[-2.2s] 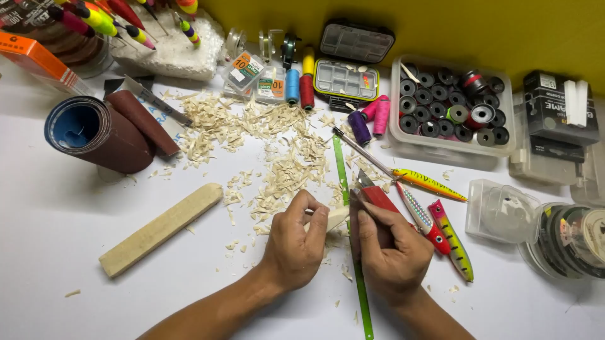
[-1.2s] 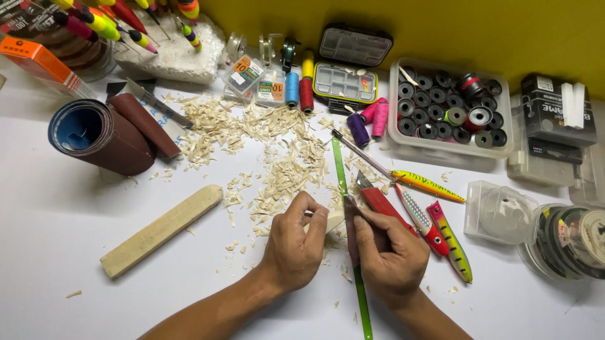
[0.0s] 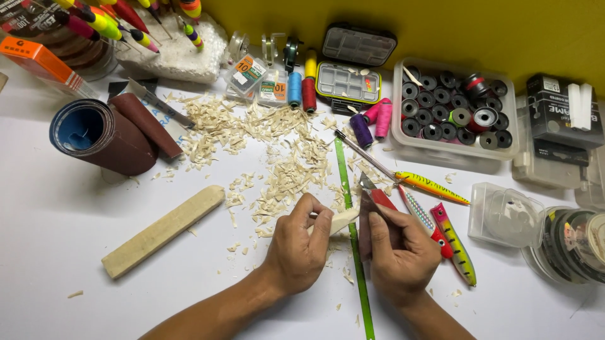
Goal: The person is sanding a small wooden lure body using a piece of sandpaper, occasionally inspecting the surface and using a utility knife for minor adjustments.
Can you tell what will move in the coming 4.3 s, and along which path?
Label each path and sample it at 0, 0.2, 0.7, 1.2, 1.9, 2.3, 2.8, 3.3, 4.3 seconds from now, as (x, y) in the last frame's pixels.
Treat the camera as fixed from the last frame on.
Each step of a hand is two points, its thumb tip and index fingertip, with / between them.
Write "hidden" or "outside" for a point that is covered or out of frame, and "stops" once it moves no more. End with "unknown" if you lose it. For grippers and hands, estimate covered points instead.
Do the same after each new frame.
right hand: (375, 217)/(377, 208) (374, 216)/(381, 204) (376, 210)/(385, 197) (378, 211)/(385, 200) (363, 221)/(369, 208) (364, 216)/(370, 205) (369, 212)/(377, 200) (365, 214)/(370, 202) (366, 211)/(371, 199)

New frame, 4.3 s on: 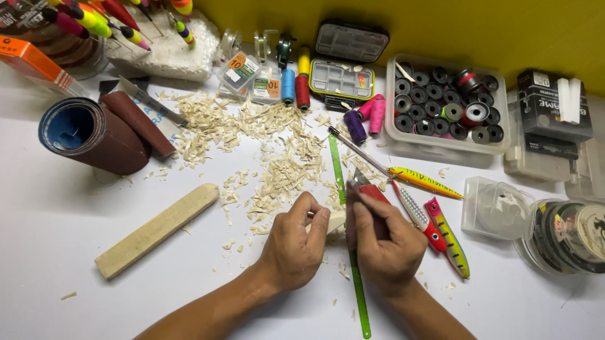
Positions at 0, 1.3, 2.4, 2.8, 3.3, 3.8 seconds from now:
folded piece of brown sandpaper: (352, 215) (348, 217) (347, 217) (331, 228) (347, 218) (340, 221)
right hand: (360, 207)/(365, 195) (356, 210)/(362, 198) (354, 213)/(361, 199) (338, 226)/(344, 213) (353, 212)/(361, 201) (345, 217)/(353, 206)

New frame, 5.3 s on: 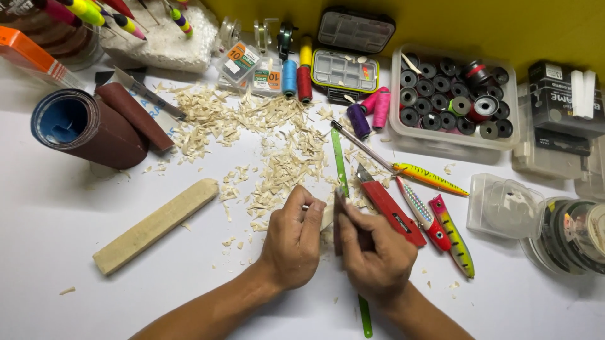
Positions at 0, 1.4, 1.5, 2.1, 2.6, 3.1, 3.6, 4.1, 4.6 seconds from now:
small wooden lure body: (326, 215) (342, 217) (348, 217) (341, 204) (337, 227) (333, 211) (344, 208) (334, 222) (333, 214)
folded piece of brown sandpaper: (338, 222) (348, 183) stops
left hand: (319, 203)/(317, 218) (349, 226)/(343, 207) (344, 224)/(351, 207) (331, 212)/(329, 197) (349, 235)/(349, 215) (346, 223)/(335, 199) (342, 219)/(337, 204) (349, 232)/(340, 212) (331, 214)/(331, 202)
right hand: (344, 219)/(352, 206) (363, 212)/(364, 206) (362, 212)/(365, 206) (363, 214)/(373, 196) (364, 215)/(364, 209) (358, 214)/(366, 206) (363, 214)/(362, 203) (372, 213)/(367, 207) (350, 227)/(357, 204)

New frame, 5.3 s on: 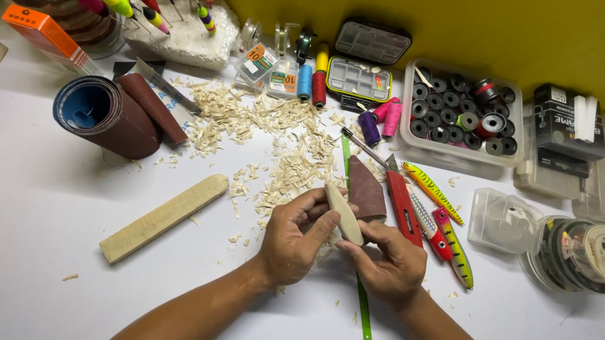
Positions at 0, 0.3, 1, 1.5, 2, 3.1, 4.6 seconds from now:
small wooden lure body: (343, 214) (333, 201) (333, 217) (331, 202) (329, 200) (335, 209) (325, 210)
red utility knife: (403, 203) (403, 203) (403, 203) (394, 197) (386, 195) (353, 223) (354, 221)
left hand: (337, 214)/(345, 194) (330, 203)/(348, 192) (333, 209)/(337, 215) (324, 198)/(329, 186) (322, 199)/(339, 186) (347, 221)/(351, 183) (348, 212)/(337, 209)
right hand: (342, 244)/(363, 225) (341, 241)/(348, 230) (387, 214)/(374, 211) (384, 197)/(399, 177) (392, 199)/(402, 170) (354, 227)/(361, 196) (352, 221)/(361, 192)

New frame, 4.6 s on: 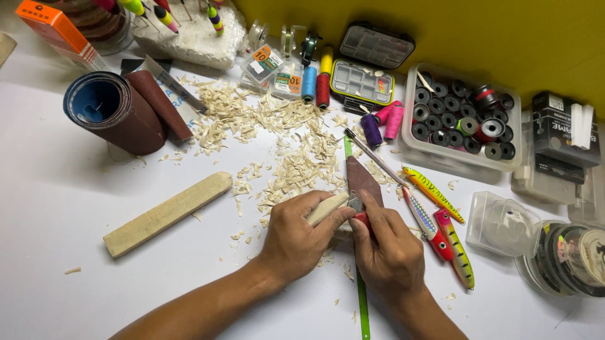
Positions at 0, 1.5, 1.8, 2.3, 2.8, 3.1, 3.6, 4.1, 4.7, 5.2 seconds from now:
left hand: (350, 211)/(339, 209) (349, 216)/(353, 206) (350, 213)/(347, 217) (353, 213)/(322, 231) (341, 207)/(346, 202) (338, 217)/(344, 191) (343, 215)/(349, 189) (347, 216)/(349, 193) (348, 214)/(342, 193) (350, 212)/(340, 195)

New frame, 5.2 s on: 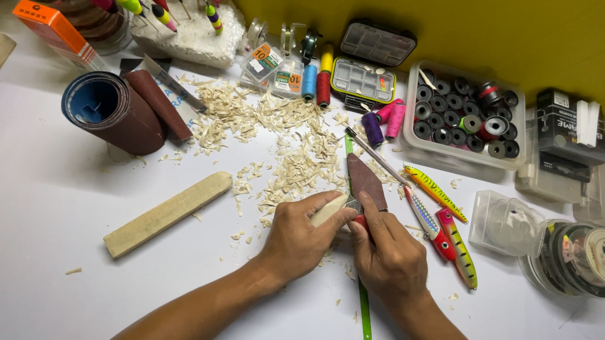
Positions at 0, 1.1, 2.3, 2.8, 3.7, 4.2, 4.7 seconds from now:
left hand: (352, 212)/(341, 194) (353, 212)/(330, 229) (353, 211)/(349, 211) (331, 217)/(346, 204) (348, 218)/(353, 195) (347, 218)/(338, 213) (340, 211)/(345, 205)

